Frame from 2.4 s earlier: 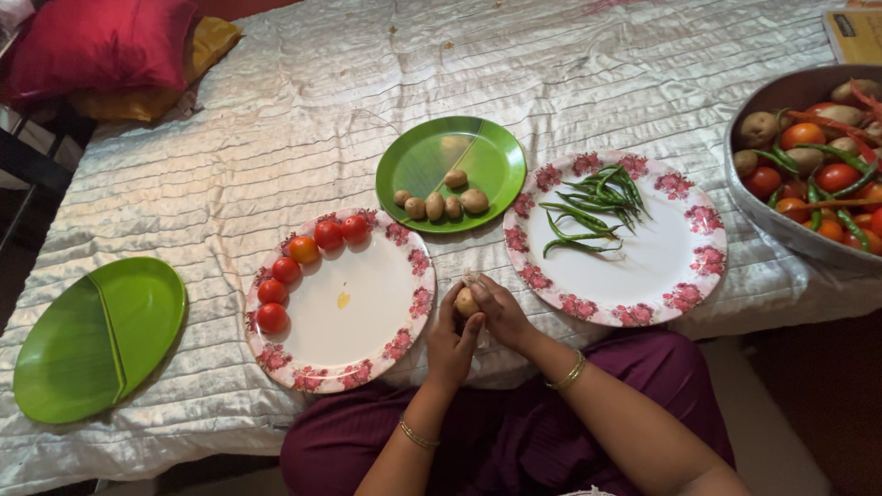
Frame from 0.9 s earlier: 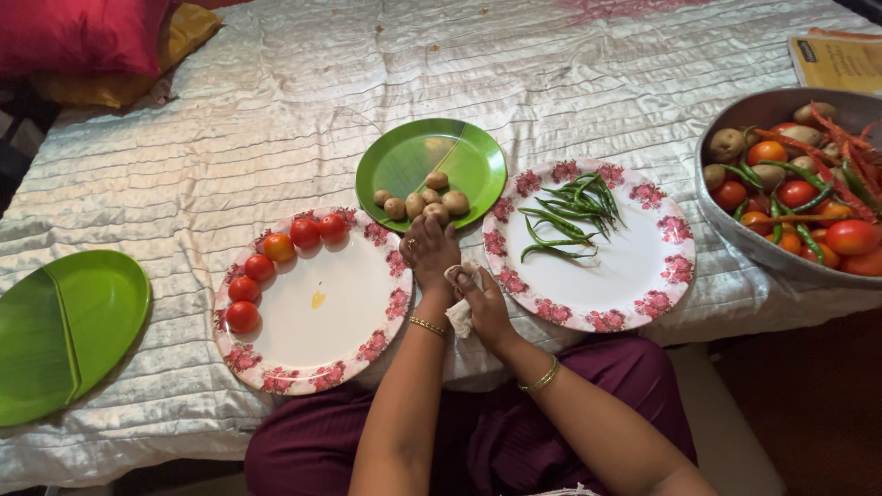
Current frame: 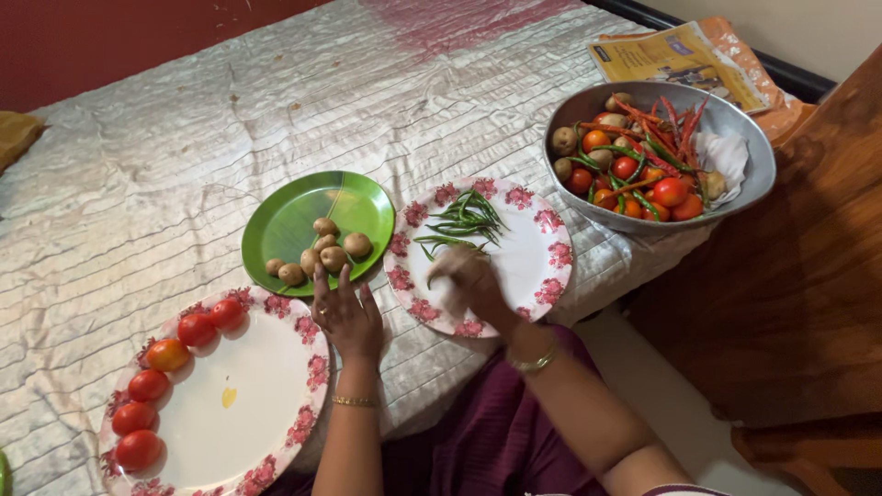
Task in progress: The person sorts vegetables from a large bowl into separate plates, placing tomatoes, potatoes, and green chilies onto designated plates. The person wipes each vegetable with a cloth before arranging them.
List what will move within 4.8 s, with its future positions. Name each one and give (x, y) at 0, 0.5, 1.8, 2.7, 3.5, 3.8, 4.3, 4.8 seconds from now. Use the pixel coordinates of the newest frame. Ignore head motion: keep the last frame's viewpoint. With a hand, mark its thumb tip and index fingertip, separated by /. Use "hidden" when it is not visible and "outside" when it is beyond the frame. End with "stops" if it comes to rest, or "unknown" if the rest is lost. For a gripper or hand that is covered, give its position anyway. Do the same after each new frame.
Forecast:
small white cloth: (452, 292) (559, 162) (573, 156) (401, 345) (375, 362) (377, 374) (393, 367) (403, 358)
small round potato: (562, 168) hidden (567, 154) (384, 336) (353, 353) (358, 354) (370, 335) (392, 342)
left hand: (366, 287)/(345, 268) (369, 314)/(348, 295) (361, 336)/(357, 320) (389, 348)/(369, 336) (334, 347)/(334, 332) (337, 347)/(334, 335) (374, 344)/(364, 331) (400, 353)/(384, 345)
right hand: (448, 267)/(435, 278) (560, 171)/(568, 161) (553, 162)/(572, 141) (394, 299)/(380, 321) (377, 329)/(340, 317) (359, 354)/(336, 348) (374, 321)/(371, 326) (402, 301)/(397, 323)

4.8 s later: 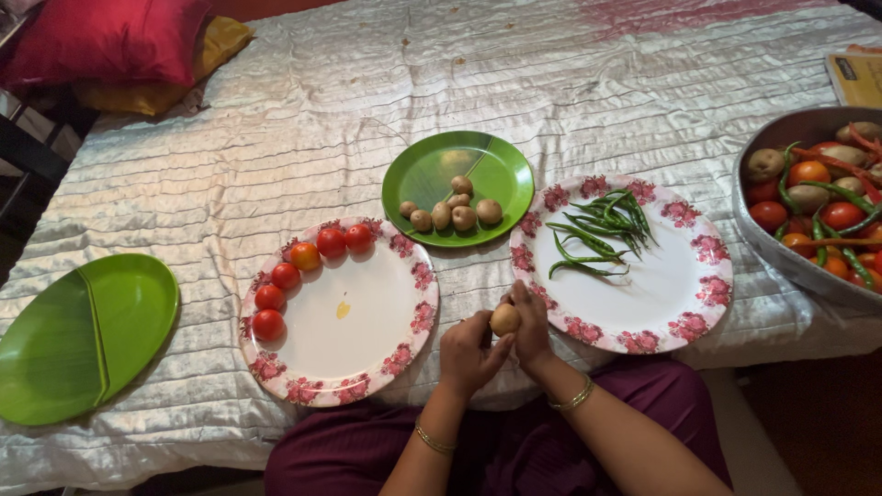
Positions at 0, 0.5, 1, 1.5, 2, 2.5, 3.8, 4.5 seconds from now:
small white cloth: (507, 339) (500, 344) (504, 347) (512, 342) (492, 341) (507, 345) (486, 337) (501, 342)
small round potato: (504, 320) (490, 312) (488, 309) (507, 323) (477, 308) (496, 310) (483, 316) (488, 306)
left hand: (512, 333)/(496, 320) (477, 310)/(480, 323) (506, 316)/(481, 328) (514, 336)/(492, 338) (474, 307)/(469, 313) (512, 323)/(488, 305) (465, 306)/(464, 306) (480, 313)/(480, 292)
right hand: (522, 283)/(509, 304) (503, 298)/(474, 292) (501, 293)/(476, 296) (510, 283)/(496, 290) (493, 305)/(467, 285) (511, 285)/(490, 295) (487, 317)/(470, 303) (506, 285)/(487, 292)

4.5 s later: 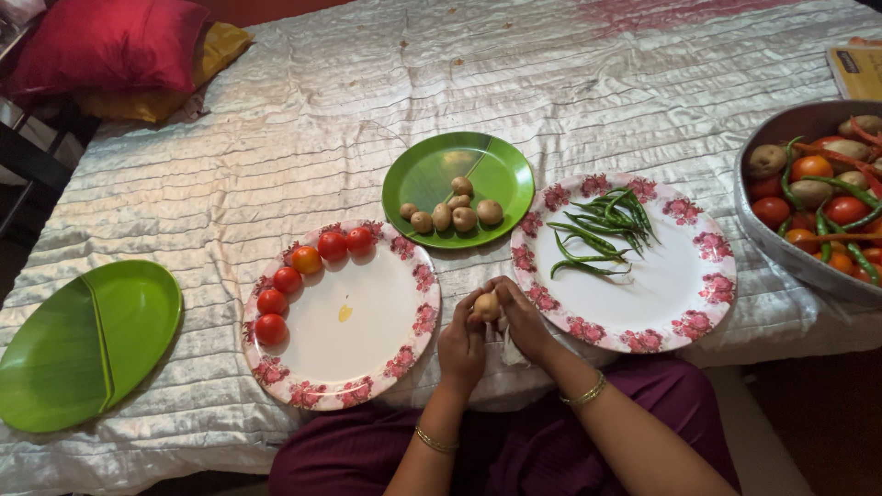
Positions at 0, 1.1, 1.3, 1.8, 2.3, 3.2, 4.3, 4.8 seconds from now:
small round potato: (487, 306) (486, 304) (489, 308) (489, 320) (483, 312) (492, 319) (471, 253) (446, 212)
left hand: (478, 313)/(478, 292) (491, 317)/(480, 290) (500, 321)/(484, 292) (479, 319)/(485, 297) (496, 321)/(478, 292) (507, 330)/(487, 291) (484, 270)/(465, 247) (475, 227)/(447, 204)
right hand: (504, 285)/(485, 292) (501, 294)/(477, 296) (504, 295)/(482, 305) (506, 284)/(486, 310) (497, 291)/(494, 313) (502, 287)/(495, 305) (498, 284)/(494, 303) (490, 294)/(491, 311)

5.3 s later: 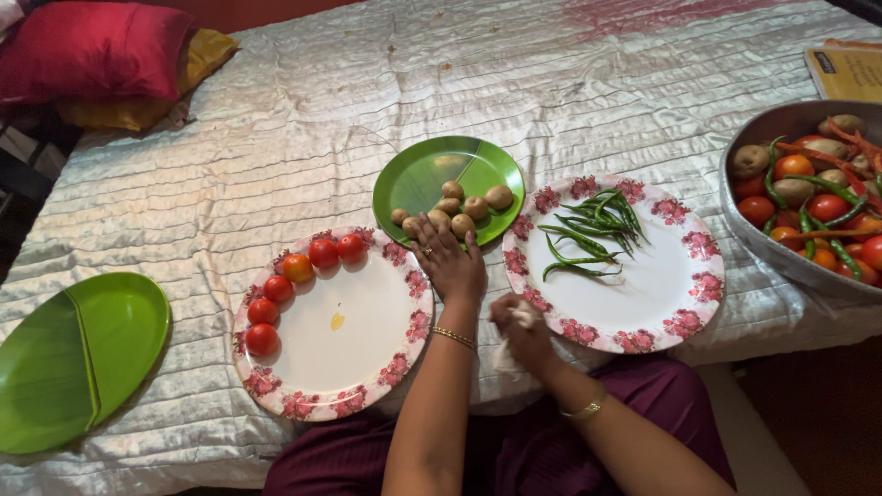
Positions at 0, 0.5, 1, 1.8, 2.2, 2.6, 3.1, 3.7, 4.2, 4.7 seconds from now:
small white cloth: (510, 339) (677, 253) (765, 240) (745, 238) (754, 224) (761, 223) (526, 336) (489, 338) (430, 316) (448, 302)
oval brown potato: (792, 192) (792, 192) (792, 192) (814, 191) (838, 198) (842, 175) (535, 315) (497, 315) (455, 337) (450, 339)
left hand: (470, 234)/(437, 218) (469, 234)/(443, 218) (470, 237)/(445, 220) (476, 271)/(469, 250) (472, 325)/(465, 305) (472, 334)/(468, 315) (488, 350)/(475, 326) (487, 351)/(481, 343) (471, 348)/(443, 307) (435, 334)/(456, 306)
right hand: (497, 306)/(493, 314) (663, 227)/(677, 220) (761, 213)/(771, 203) (757, 199)/(789, 182) (750, 205)/(799, 187) (783, 169)/(827, 153) (540, 285)/(523, 280) (512, 293)/(503, 279) (465, 347)/(457, 306) (464, 353)/(443, 328)

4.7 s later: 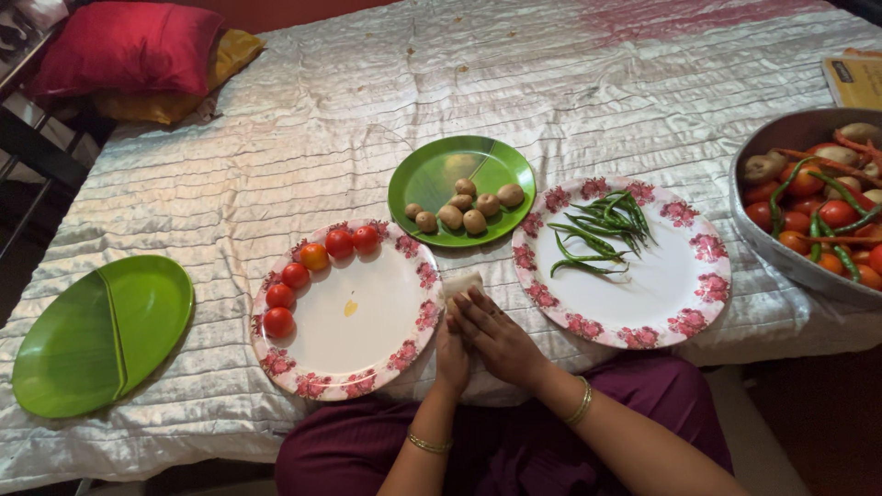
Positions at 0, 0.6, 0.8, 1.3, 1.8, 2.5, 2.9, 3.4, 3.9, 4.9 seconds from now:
small white cloth: (460, 287) (448, 285) (450, 283) (461, 290) (454, 285) (450, 300) (452, 281) (468, 301) (447, 288) (481, 304)
oval brown potato: (462, 311) (456, 314) (463, 311) (476, 298) (467, 307) (479, 308) (471, 304) (492, 308) (495, 313) (501, 325)
left hand: (447, 317)/(468, 292) (455, 318)/(459, 294) (463, 312)/(463, 293) (461, 310)/(470, 298) (460, 311)/(464, 294) (467, 317)/(460, 303) (461, 310)/(469, 301) (472, 315)/(463, 304) (470, 313)/(457, 291) (482, 313)/(487, 313)
right hand: (474, 336)/(455, 310) (476, 332)/(462, 300) (478, 322)/(468, 289) (477, 319)/(480, 281) (474, 319)/(481, 277) (478, 324)/(484, 296) (476, 321)/(482, 284) (481, 322)/(498, 288) (480, 328)/(469, 293) (503, 307)/(495, 310)

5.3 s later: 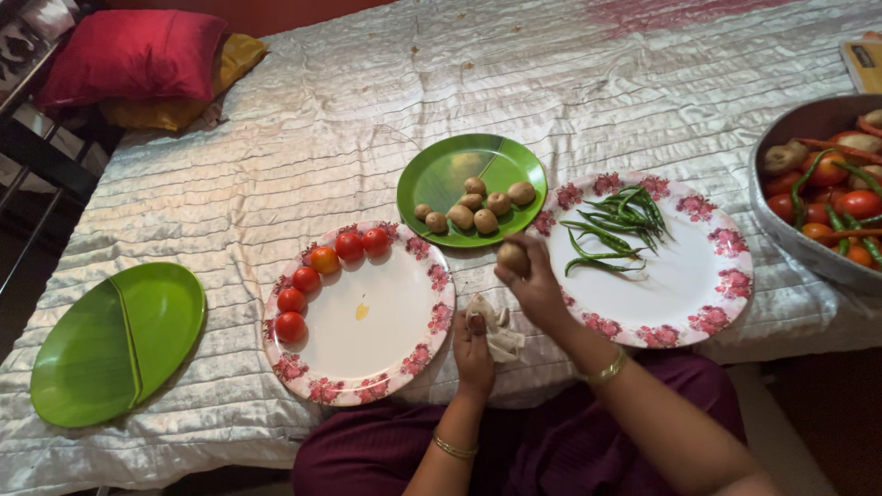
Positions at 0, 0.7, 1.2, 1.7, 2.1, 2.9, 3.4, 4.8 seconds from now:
small white cloth: (496, 332) (503, 335) (503, 335) (500, 338) (499, 338) (497, 337) (500, 335) (480, 346)
oval brown potato: (513, 256) (485, 179) (476, 187) stops
orange-red tomato: (817, 234) (817, 234) (817, 234) hidden hidden hidden (809, 194) (475, 320)
left hand: (475, 317)/(486, 317) (485, 320)/(494, 320) (485, 319)/(494, 319) (482, 320)/(490, 320) (481, 321)/(489, 322) (481, 320)/(490, 325) (481, 319)/(490, 322) (456, 310)/(483, 303)
right hand: (500, 271)/(507, 241) (472, 185)/(473, 164) (497, 170)/(511, 137) (789, 198)/(857, 160) (795, 210)/(859, 191) (795, 215)/(869, 186) (793, 196)/(818, 178) (477, 340)/(470, 297)

